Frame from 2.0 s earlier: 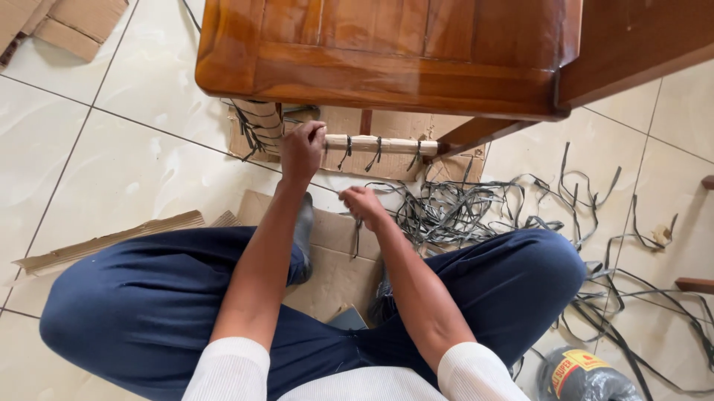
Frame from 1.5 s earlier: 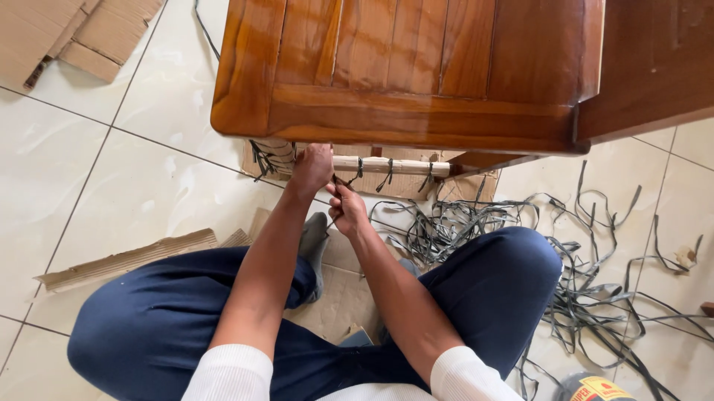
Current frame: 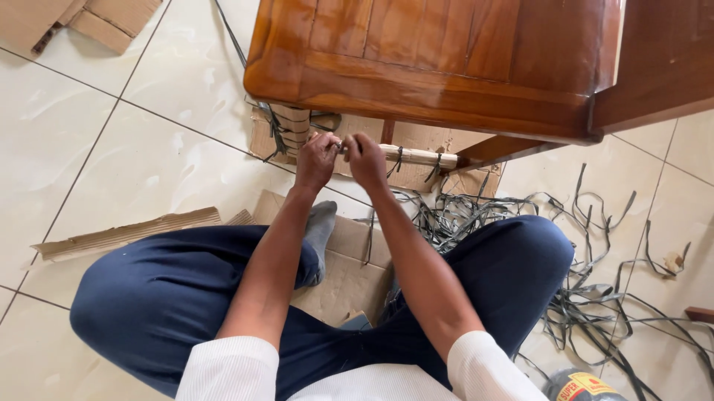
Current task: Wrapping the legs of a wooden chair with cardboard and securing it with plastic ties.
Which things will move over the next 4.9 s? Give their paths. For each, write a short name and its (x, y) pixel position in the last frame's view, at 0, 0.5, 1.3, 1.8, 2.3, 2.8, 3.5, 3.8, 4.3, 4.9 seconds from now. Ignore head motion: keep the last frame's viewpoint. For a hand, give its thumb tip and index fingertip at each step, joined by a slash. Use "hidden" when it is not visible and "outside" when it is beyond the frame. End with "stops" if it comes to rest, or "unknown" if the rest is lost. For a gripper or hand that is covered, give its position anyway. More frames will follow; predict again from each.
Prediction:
black plastic tie: (341, 146) (354, 135) (349, 156) (349, 167) (349, 168) (349, 166) (343, 153) (343, 163) (344, 159) (350, 157)
left hand: (338, 144)/(338, 143) (350, 146)/(353, 138) (349, 134)/(343, 134) (347, 138)/(343, 139) (345, 139)/(343, 139) (346, 138)/(343, 136) (349, 145)/(344, 147) (349, 149)/(347, 148) (345, 156)/(347, 153) (346, 155)/(346, 153)
right hand: (349, 136)/(347, 145) (357, 119)/(348, 126) (356, 156)/(350, 166) (349, 164)/(350, 150) (349, 165)/(348, 154) (347, 163)/(349, 153) (342, 175)/(344, 174) (346, 174)/(351, 178) (344, 170)/(345, 167) (356, 152)/(363, 155)

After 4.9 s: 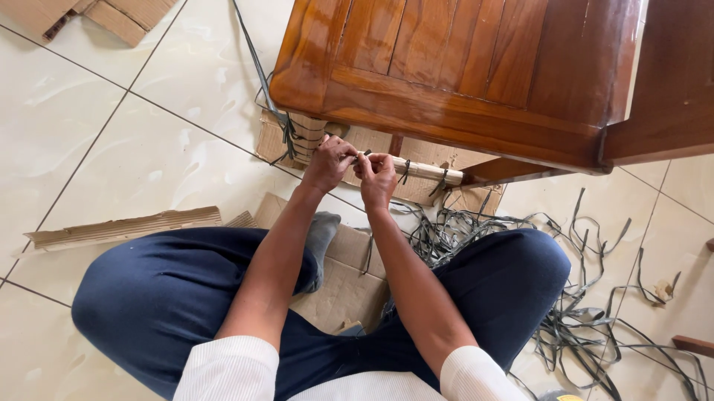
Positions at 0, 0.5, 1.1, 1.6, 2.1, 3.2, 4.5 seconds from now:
left hand: (353, 156)/(353, 154) (352, 153)/(353, 152) (354, 152)/(349, 150) (357, 149)/(348, 149) (348, 154)/(352, 150) (345, 137)/(347, 140) (348, 140)/(341, 146)
right hand: (363, 154)/(370, 158) (353, 160)/(355, 155) (360, 159)/(355, 159) (354, 158)/(354, 153) (356, 157)/(356, 157) (357, 158)/(353, 161) (346, 180)/(348, 182)

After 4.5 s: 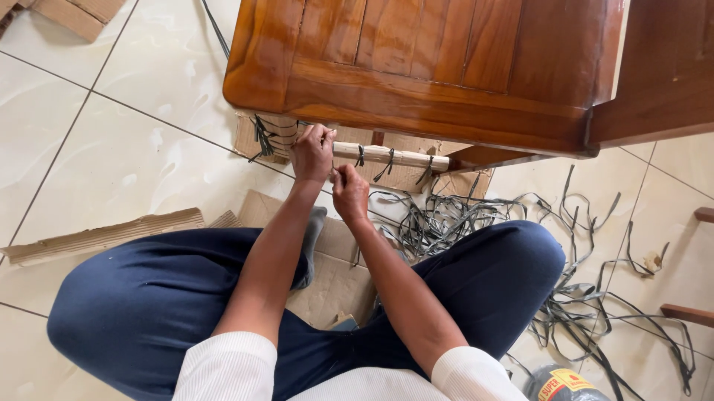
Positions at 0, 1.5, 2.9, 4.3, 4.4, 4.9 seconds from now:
varnished wooden chair: (435, 72) (435, 72) (456, 61) (495, 87) stops
black plastic tie: (334, 163) (277, 65) stops
left hand: (334, 130)/(327, 136) (409, 174)/(413, 160) (406, 83)/(360, 67) (316, 81)/(317, 102) (318, 127)/(318, 143) (284, 195)/(278, 195)
right hand: (334, 172)/(337, 174) (436, 228)/(451, 222) (651, 85)/(650, 63) (438, 138)/(422, 145) (396, 156)/(384, 164) (323, 240)/(322, 227)

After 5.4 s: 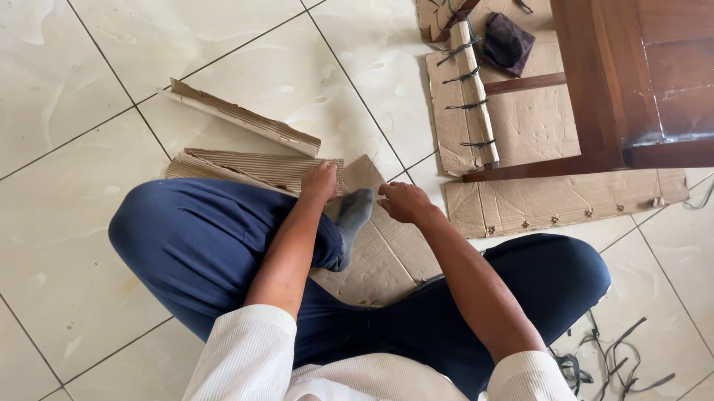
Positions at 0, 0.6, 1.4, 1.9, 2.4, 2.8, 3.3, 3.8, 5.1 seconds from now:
corrugated cardboard strip: (266, 172) (274, 165) (624, 139) (671, 148) (660, 143) (633, 153) (617, 166) (570, 167) (516, 174)
left hand: (332, 184)/(332, 168) (333, 174)/(332, 164) (519, 148)/(527, 143) (548, 141)/(544, 130) (545, 161)/(538, 115) (548, 167)/(546, 144) (555, 168)/(548, 156) (534, 176)/(515, 135) (465, 204)/(474, 195)
right hand: (379, 203)/(381, 195) (388, 204)/(390, 196) (502, 177)/(508, 166) (544, 164)/(546, 164) (528, 168)/(561, 153) (519, 177)/(549, 157) (531, 195)/(541, 179) (503, 258)/(502, 257) (492, 216)/(515, 196)

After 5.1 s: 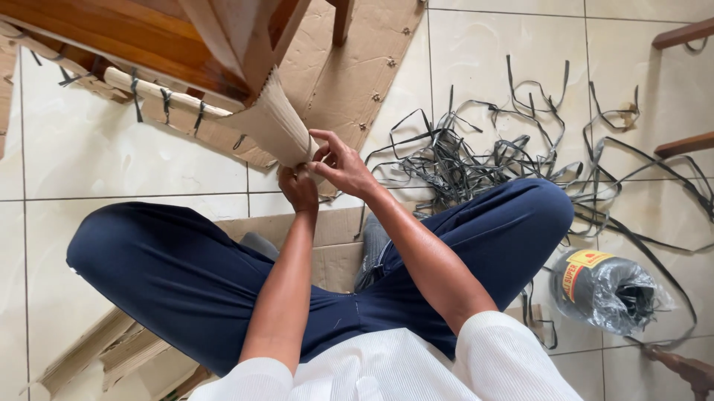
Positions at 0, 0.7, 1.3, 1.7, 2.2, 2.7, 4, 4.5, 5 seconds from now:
corrugated cardboard strip: (277, 128) (274, 147) (274, 147) (274, 147) (274, 147) (274, 147) (261, 132) (237, 124) (253, 128)
black plastic tie: hidden hidden (383, 179) (380, 168) (355, 169) (334, 150) (309, 160) (258, 125) (285, 111)
left hand: (301, 167)/(300, 152) (313, 190)/(305, 195) (364, 186)/(360, 185) (365, 177)/(363, 177) (356, 155)/(367, 165) (335, 142)/(352, 146) (324, 162)/(322, 158) (265, 120)/(199, 100) (280, 121)/(263, 104)
right hand: (313, 167)/(311, 131) (342, 171)/(343, 156) (409, 170)/(419, 155) (409, 151)/(408, 147) (357, 195)/(358, 191) (384, 178)/(390, 178) (261, 139)/(272, 109) (254, 135)/(268, 96) (286, 110)/(283, 107)

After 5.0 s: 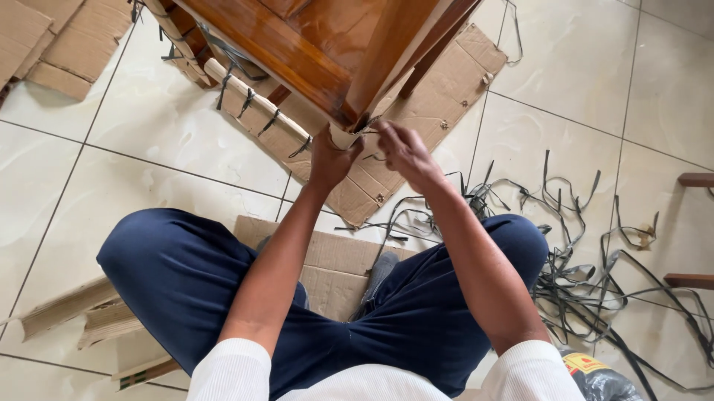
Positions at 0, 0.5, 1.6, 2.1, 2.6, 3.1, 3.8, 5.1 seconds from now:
black plastic tie: (371, 131) (370, 120) (302, 140) (307, 130) (303, 126) (310, 130) (307, 146) (334, 141)
left hand: (364, 138)/(354, 121) (364, 137)/(355, 123) (353, 149)/(327, 105) (316, 135)/(318, 125) (319, 130)/(320, 119) (317, 128)/(319, 121) (326, 142)/(326, 139) (335, 142)/(339, 142)
right hand: (376, 130)/(369, 128) (375, 125)/(374, 118) (327, 138)/(350, 105) (328, 136)/(350, 98) (328, 136)/(350, 100) (327, 134)/(350, 99) (338, 141)/(353, 113) (338, 162)/(340, 159)

